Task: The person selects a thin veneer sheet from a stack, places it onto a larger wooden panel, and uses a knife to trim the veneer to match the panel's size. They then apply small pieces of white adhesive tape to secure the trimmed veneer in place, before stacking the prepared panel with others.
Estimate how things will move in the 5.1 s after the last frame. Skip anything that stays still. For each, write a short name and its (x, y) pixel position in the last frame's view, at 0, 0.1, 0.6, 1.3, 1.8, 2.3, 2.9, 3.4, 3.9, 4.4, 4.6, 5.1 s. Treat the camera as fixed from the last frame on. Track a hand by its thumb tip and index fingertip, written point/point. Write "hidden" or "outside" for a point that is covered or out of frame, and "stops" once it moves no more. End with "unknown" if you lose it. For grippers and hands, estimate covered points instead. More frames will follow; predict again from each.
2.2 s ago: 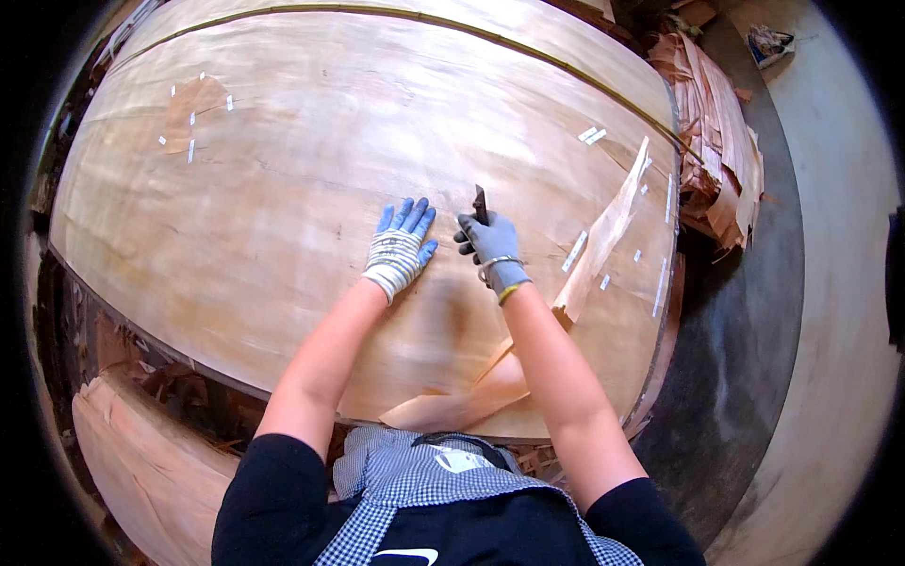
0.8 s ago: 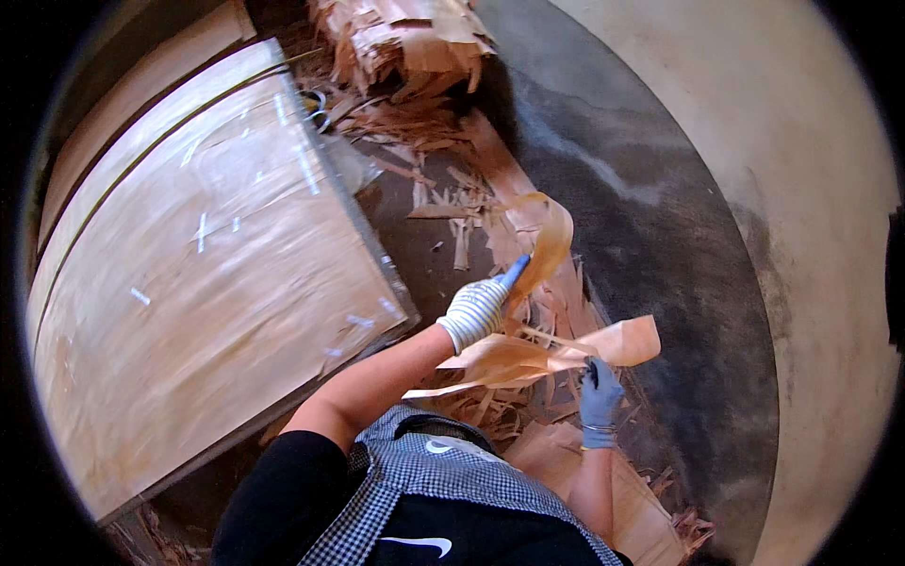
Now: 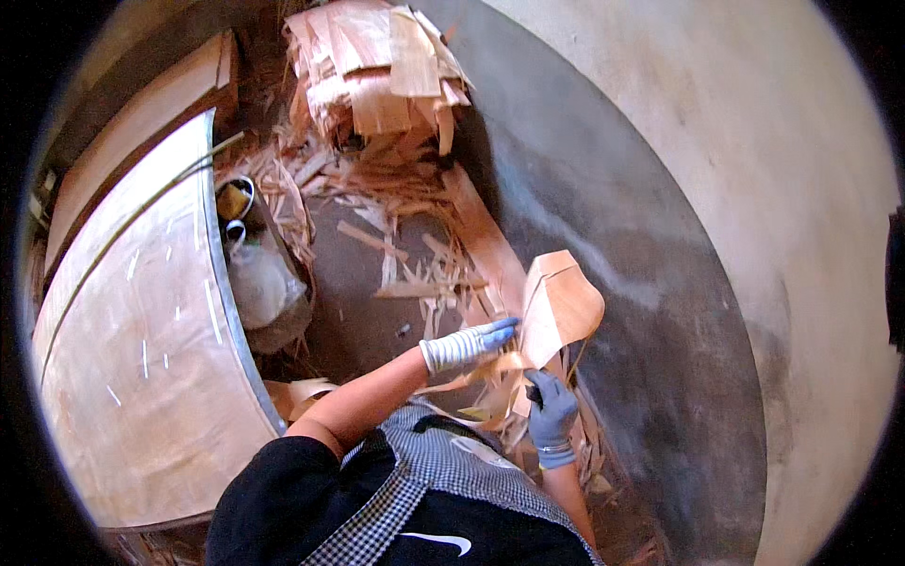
dark-handled knife: (534, 395) (549, 367) (521, 146) (475, 52) (303, 153) hidden hidden hidden hidden hidden hidden hidden
narrow veneer strip: (549, 323) (571, 293) (471, 149) (417, 70) (282, 151) hidden hidden hidden hidden hidden hidden hidden
long bamboo pole: (109, 243) (109, 243) (109, 243) (109, 243) (109, 243) (115, 299) (143, 295) (357, 430) (368, 489) (224, 419) (272, 307) (234, 282)
large veneer sheet with white tape: (127, 340) (127, 340) (127, 340) (127, 340) (127, 340) (127, 340) (127, 340) (127, 340) (150, 387) (115, 345) (128, 387) (108, 335)
left hand: (506, 354)/(514, 336) (542, 315)/(551, 302) (465, 134)/(467, 138) (318, 218)/(308, 218) (318, 176)/(313, 181) (454, 304)/(460, 310) (317, 312)/(309, 334) (264, 467)/(252, 482) (291, 462)/(302, 465) (187, 401)/(179, 400) (298, 505)/(278, 500) (261, 425)/(268, 426)
right hand: (534, 394)/(532, 378) (541, 359)/(537, 342) (509, 154)/(510, 145) (463, 40)/(469, 44) (306, 157)/(301, 161) (235, 175)/(222, 179) (236, 178)/(230, 184) (357, 197)/(349, 204) (370, 195)/(363, 202) (373, 212)/(372, 217) (350, 215)/(352, 216) (244, 214)/(250, 216)

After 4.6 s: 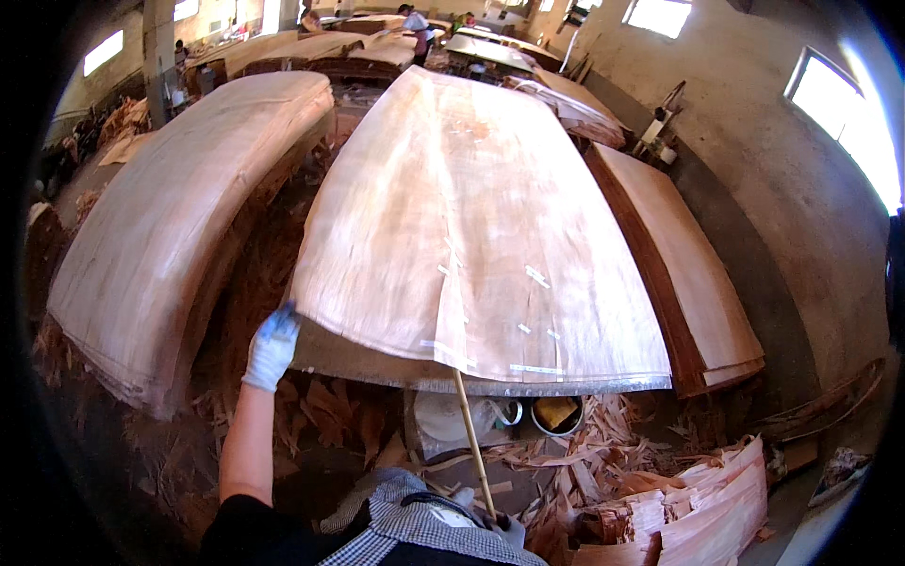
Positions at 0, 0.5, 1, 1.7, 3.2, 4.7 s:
long bamboo pole: (464, 403) (526, 376) (626, 370) (739, 379) hidden hidden
large veneer sheet with white tape: (467, 226) (516, 224) (550, 247) (624, 262) (686, 293) (677, 291)
left hand: (277, 317)/(291, 306) (355, 339)/(353, 343) (495, 345)/(491, 348) (659, 365)/(653, 371) (680, 398)/(676, 402) (686, 386)/(680, 387)
right hand: (488, 516)/(488, 517) (528, 421)/(525, 427) (652, 403)/(644, 408) (737, 381)/(734, 382) (777, 367)/(777, 367) (758, 365)/(758, 366)

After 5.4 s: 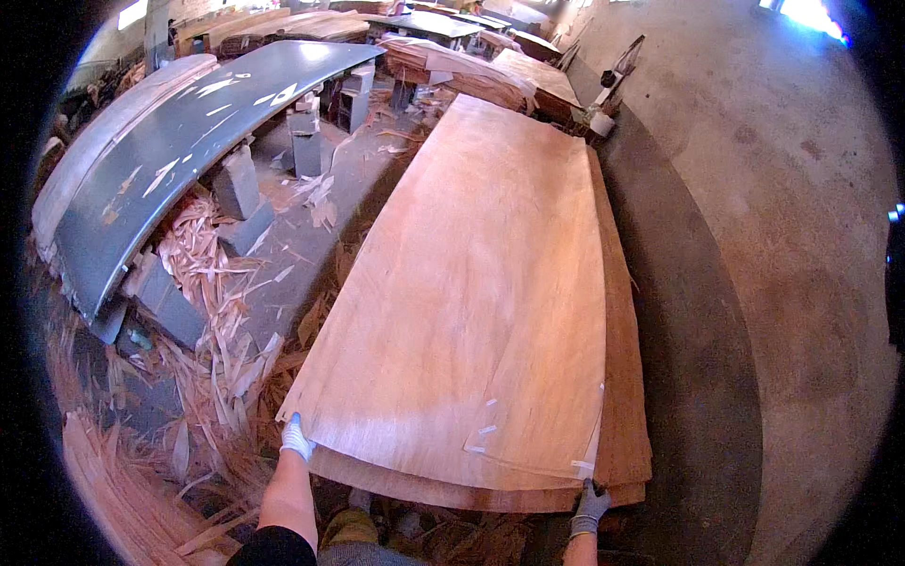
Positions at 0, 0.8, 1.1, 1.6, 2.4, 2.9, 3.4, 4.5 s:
long bamboo pole: hidden (572, 535) (589, 499) (579, 499) (518, 523) (584, 506) (621, 365) (521, 332)
large veneer sheet with white tape: (474, 283) (450, 364) (451, 377) (440, 387) (476, 306) (506, 321) (547, 321) (420, 169)
left hand: (294, 414)/(302, 415) (310, 441)/(315, 448) (311, 433)/(308, 435) (300, 436)/(298, 438) (405, 484)/(410, 467) (394, 483)/(392, 463) (419, 477)/(410, 472) (295, 534)/(295, 532)
right hand: (587, 482)/(592, 484) (583, 495)/(585, 492) (588, 495)/(590, 494) (575, 495)/(576, 495) (506, 552)/(514, 546) (581, 512)/(584, 513) (602, 531)/(604, 534) (516, 463)/(517, 473)

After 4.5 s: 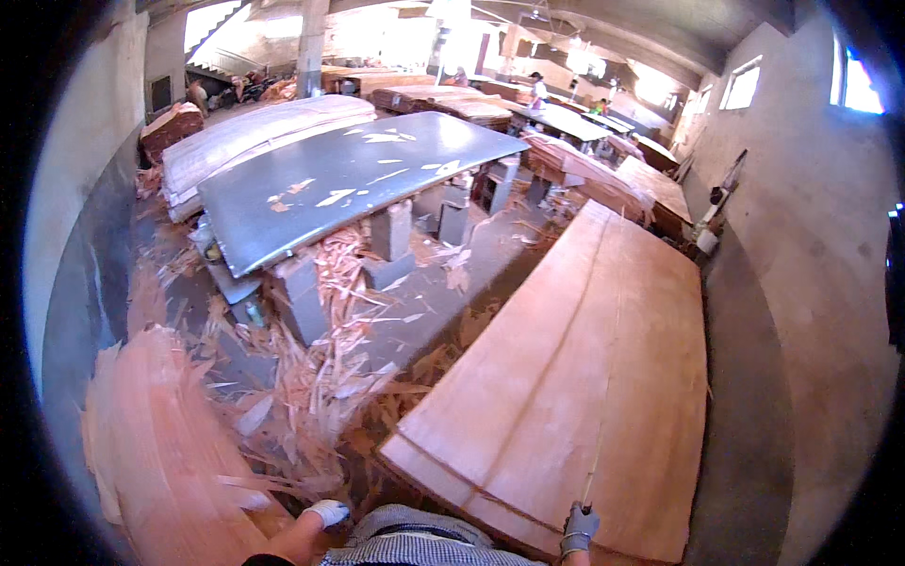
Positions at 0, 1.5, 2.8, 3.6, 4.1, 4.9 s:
dark-handled knife: hidden (254, 261) (183, 176) (156, 179) (172, 207) hidden
long bamboo pole: (605, 396) (297, 178) (201, 152) (181, 145) (181, 143) (193, 133)
large split veneer sheet: (254, 134) (254, 134) (254, 134) (254, 134) (202, 152) (191, 135)
left hand: (346, 514)/(343, 514) (167, 318)/(169, 323) (127, 235)/(128, 240) (139, 181)/(141, 184) (148, 170)/(148, 173) (173, 158)/(181, 155)
right hand: (572, 502)/(570, 511) (254, 245)/(257, 248) (183, 172)/(183, 174) (158, 173)/(158, 177) (181, 202)/(178, 202) (166, 170)/(168, 169)

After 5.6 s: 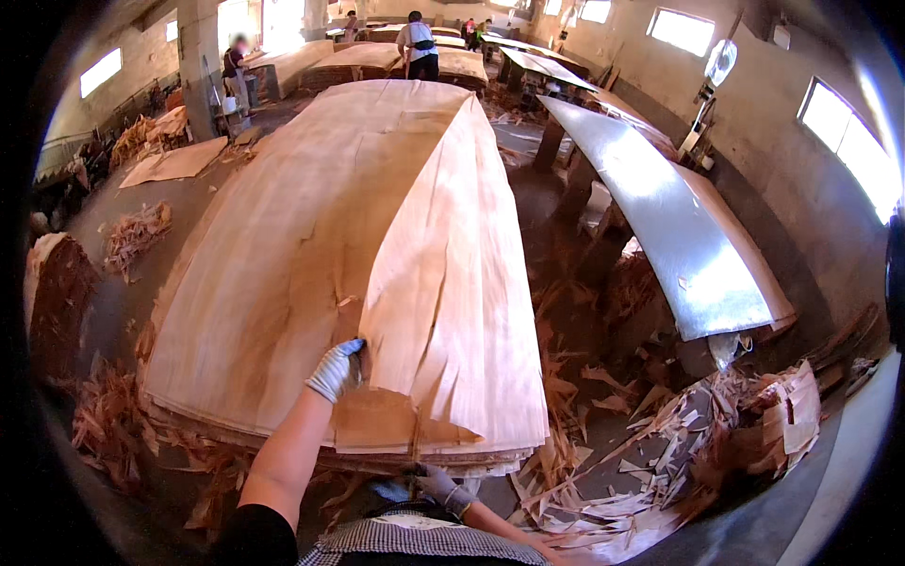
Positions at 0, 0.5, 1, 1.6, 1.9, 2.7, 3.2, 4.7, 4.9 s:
dark-handled knife: hidden (482, 506) hidden hidden hidden hidden hidden (377, 469) (372, 470)
long bamboo pole: (416, 441) (482, 453) (478, 450) (433, 457) (430, 456) (403, 458) (408, 475) (383, 475) (386, 477)
large split veneer sheet: (368, 248) (354, 254) (351, 257) (330, 263) (340, 261) (334, 260) (277, 279) (273, 267) (265, 266)
left hand: (366, 343)/(373, 342) (384, 373)/(391, 374) (404, 394)/(410, 399) (360, 401)/(352, 385) (431, 404)/(427, 379) (368, 381)/(371, 384) (316, 398)/(325, 383) (300, 423)/(288, 405) (289, 419)/(284, 411)
right hand: (413, 480)/(407, 474) (483, 470)/(485, 472) (476, 466)/(478, 468) (437, 467)/(438, 464) (431, 473)/(431, 472) (405, 480)/(407, 476) (401, 421)/(409, 428) (366, 416)/(373, 426) (366, 415)/(373, 424)

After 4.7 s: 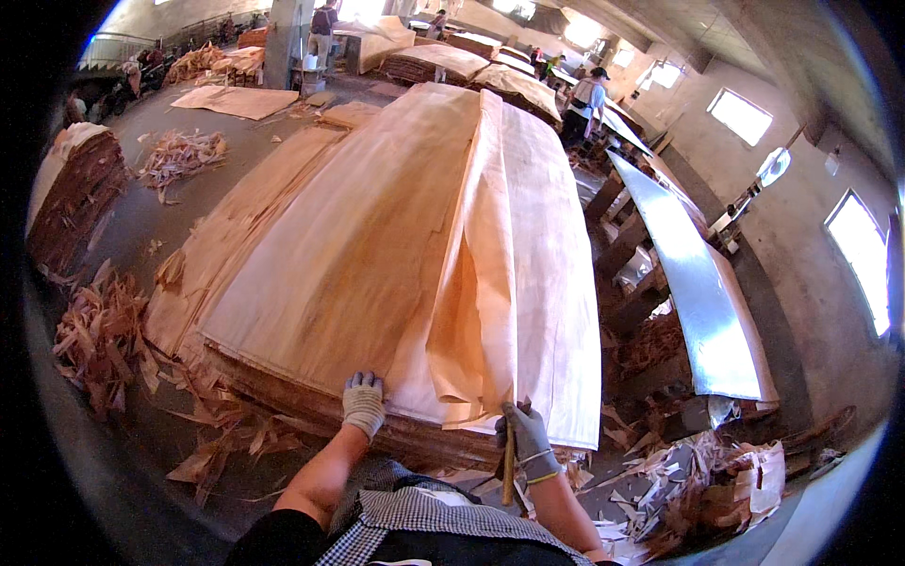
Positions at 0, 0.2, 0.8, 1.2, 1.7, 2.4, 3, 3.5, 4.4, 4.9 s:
dark-handled knife: (505, 450) (504, 450) (506, 447) (520, 441) (517, 483) (536, 505) (606, 542) (678, 501) (736, 450) (738, 421)
long bamboo pole: (509, 456) (514, 457) (516, 451) (535, 452) (517, 498) (542, 522) hidden hidden hidden hidden
large split veneer sheet: (417, 248) (410, 244) (414, 242) (409, 230) (413, 268) (475, 285) (589, 353) (676, 333) (726, 343) (724, 324)
left hand: (385, 403)/(375, 382) (374, 397)/(368, 388) (363, 375)/(355, 369) (396, 352)/(393, 344) (372, 450)/(390, 460) (434, 453)/(435, 454) (561, 504)/(571, 491) (670, 456)/(668, 451) (728, 422)/(727, 417) (725, 388)/(717, 387)
right hand: (507, 403)/(505, 412) (512, 401)/(511, 410) (512, 399)/(510, 407) (535, 394)/(530, 405) (509, 454)/(509, 458) (544, 467)/(544, 471) (617, 510)/(614, 516) (685, 479)/(683, 481) (736, 434)/(735, 436) (737, 405)/(737, 407)

